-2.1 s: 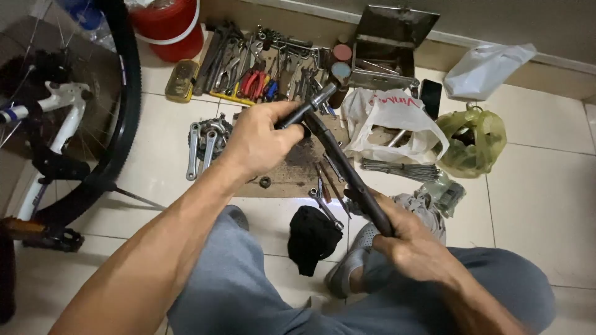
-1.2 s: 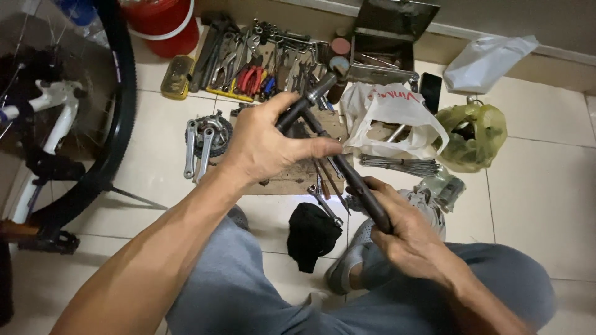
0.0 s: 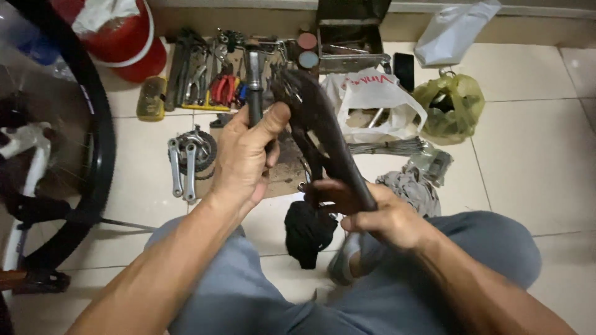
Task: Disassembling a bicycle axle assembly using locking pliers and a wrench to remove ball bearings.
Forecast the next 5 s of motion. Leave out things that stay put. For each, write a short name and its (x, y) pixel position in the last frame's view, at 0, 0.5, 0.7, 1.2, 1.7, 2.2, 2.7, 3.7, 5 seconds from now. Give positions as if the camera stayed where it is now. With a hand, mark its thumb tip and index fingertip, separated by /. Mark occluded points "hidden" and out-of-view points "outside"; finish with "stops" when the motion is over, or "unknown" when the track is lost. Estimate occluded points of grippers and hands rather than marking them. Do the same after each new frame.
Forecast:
dark locking pliers: (324, 135) (311, 125) (309, 128) (311, 127) (309, 118) (313, 104) (311, 104) (311, 100) (304, 99)
steel bicycle axle: (255, 98) (271, 105) (258, 96) (266, 94) (265, 94) (279, 93) (276, 91) (278, 93) (262, 89)
left hand: (285, 101)/(279, 114) (325, 116)/(301, 105) (313, 109)/(289, 99) (294, 100)/(284, 106) (298, 101)/(283, 95) (311, 117)/(285, 77) (311, 111)/(278, 70) (316, 112)/(283, 69) (299, 108)/(287, 82)
right hand: (343, 230)/(320, 191) (348, 203)/(324, 195) (350, 211)/(327, 201) (345, 223)/(324, 198) (343, 208)/(328, 185) (335, 196)/(345, 173) (327, 203)/(336, 184) (318, 197)/(331, 183) (324, 197)/(315, 185)

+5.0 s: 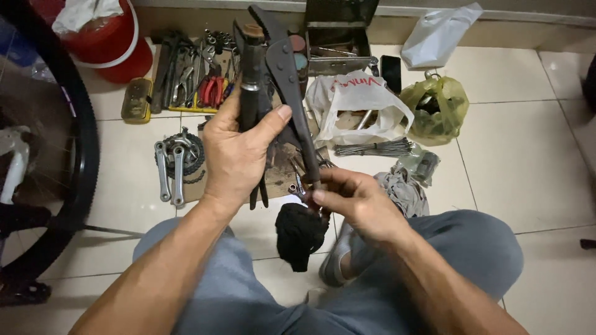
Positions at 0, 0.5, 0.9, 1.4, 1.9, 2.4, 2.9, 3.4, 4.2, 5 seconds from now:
dark locking pliers: (292, 100) (296, 98) (300, 101) (310, 110) (317, 118) (316, 127) (306, 135) (304, 146) (297, 154) (302, 165)
steel bicycle axle: (250, 91) (255, 92) (257, 94) (267, 99) (276, 99) (271, 96) (259, 94) (250, 103) (260, 119) (265, 125)
left hand: (287, 110)/(275, 84) (292, 110)/(283, 98) (295, 115)/(286, 87) (304, 122)/(293, 114) (294, 110)/(300, 100) (289, 106)/(295, 105) (271, 94)/(280, 110) (239, 109)/(251, 108) (244, 123)/(246, 114) (253, 107)/(261, 129)
right hand: (313, 199)/(304, 187) (302, 199)/(327, 196) (309, 205)/(313, 202) (303, 193)/(297, 191) (307, 208)/(292, 174) (322, 225)/(294, 188) (311, 224)/(295, 177) (334, 220)/(321, 199) (327, 212)/(322, 199) (320, 213)/(315, 168)

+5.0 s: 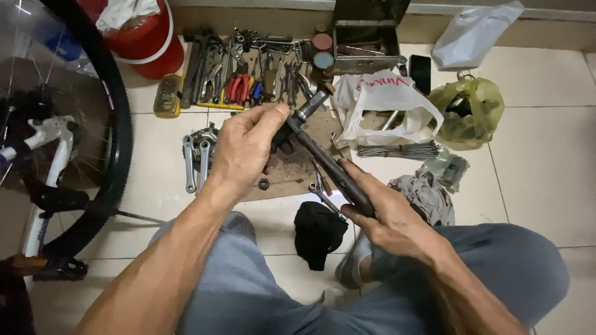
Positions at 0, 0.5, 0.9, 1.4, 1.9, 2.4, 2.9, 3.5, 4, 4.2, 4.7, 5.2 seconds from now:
dark locking pliers: (328, 164) (325, 165) (327, 166) (330, 160) (322, 170) (320, 177) (317, 178) (324, 162) (325, 153) (323, 152) (325, 145) (324, 145)
steel bicycle axle: (294, 122) (293, 122) (297, 127) (293, 129) (297, 138) (293, 134) (297, 129) (273, 114) (267, 109) (267, 105) (266, 98) (259, 95)
left hand: (284, 104)/(290, 126) (281, 107)/(286, 125) (290, 116)/(291, 129) (289, 112)/(292, 126) (298, 122)/(298, 139) (290, 120)/(293, 132) (294, 117)/(303, 131) (270, 104)/(273, 124) (265, 100)/(273, 122) (263, 98)/(273, 119) (262, 97)/(275, 112) (248, 94)/(269, 106)
right hand: (344, 213)/(340, 167) (339, 212)/(338, 180) (347, 201)/(344, 181) (345, 193)/(345, 173) (331, 213)/(340, 189) (347, 216)/(337, 201) (345, 212)/(340, 205) (395, 177)/(370, 166) (395, 191)/(386, 174) (406, 191)/(389, 192) (421, 186)/(400, 189) (416, 186)/(404, 186)

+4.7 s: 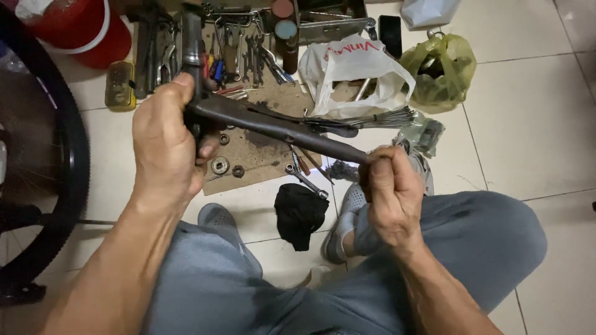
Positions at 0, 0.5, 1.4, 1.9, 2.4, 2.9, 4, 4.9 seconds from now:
dark locking pliers: (276, 127) (272, 127) (242, 131) (274, 142) (279, 133) (290, 132) (305, 150) (274, 97)
steel bicycle axle: (192, 79) (184, 75) (139, 66) (210, 92) (192, 105) (209, 101) (224, 124) (241, 115)
left hand: (185, 78)/(209, 94) (168, 76)/(200, 88) (135, 95)/(171, 74) (222, 119)/(228, 90) (226, 119)/(230, 106) (243, 122)/(236, 114) (233, 89)/(245, 132) (304, 114)/(293, 127)
right hand: (383, 161)/(363, 167) (377, 162)/(365, 163) (362, 168)/(349, 169) (364, 151)/(360, 125) (382, 156)/(368, 126) (404, 138)/(389, 145) (348, 170)/(351, 156) (336, 162)/(340, 129)

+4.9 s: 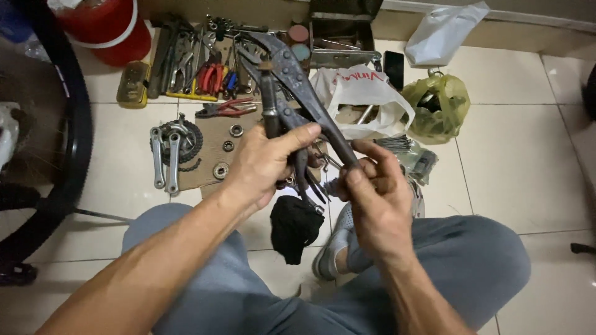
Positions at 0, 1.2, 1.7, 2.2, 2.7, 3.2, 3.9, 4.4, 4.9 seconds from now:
dark locking pliers: (303, 107) (277, 94) (283, 89) (306, 100) (338, 130) (310, 170) (302, 175) (300, 177) (325, 165)
steel bicycle axle: (272, 119) (242, 113) (247, 113) (274, 130) (258, 103) (249, 109) (255, 120) stops
left hand: (329, 125)/(315, 136) (305, 109)/(286, 130) (314, 112)/(292, 132) (336, 145)/(310, 150) (287, 128)/(289, 115) (253, 134)/(252, 101) (252, 143)/(247, 124) (290, 176)/(279, 126) (266, 129)/(260, 111)
right hand: (352, 170)/(357, 143) (339, 167)/(337, 160) (368, 159)/(345, 193) (319, 192)/(320, 197) (335, 228)/(317, 188) (337, 240)/(309, 201) (343, 238)/(311, 202) (335, 242)/(311, 204) (351, 229)/(327, 190)

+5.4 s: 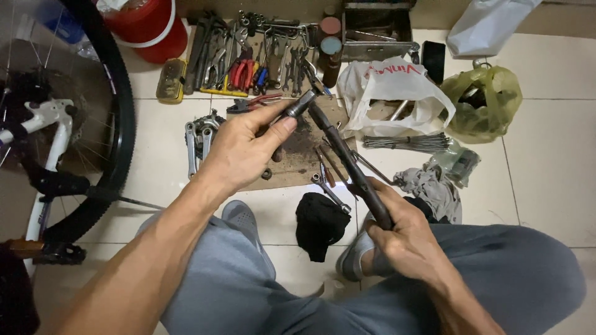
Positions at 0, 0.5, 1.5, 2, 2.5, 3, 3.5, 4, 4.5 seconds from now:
steel bicycle axle: (284, 116) (286, 119) (297, 131) stops
left hand: (292, 125)/(292, 101) (292, 133)/(293, 105) (301, 133)/(301, 118) (310, 136)/(308, 119) (311, 137)/(310, 120) (309, 139)/(309, 124) stops
right hand: (372, 231)/(353, 189) (372, 231)/(354, 187) (358, 222)/(370, 178) (361, 207)/(364, 180) (356, 222)/(359, 177) (358, 223)/(357, 176) (355, 225)/(355, 178) (355, 230)/(360, 181) (360, 233)/(347, 208)

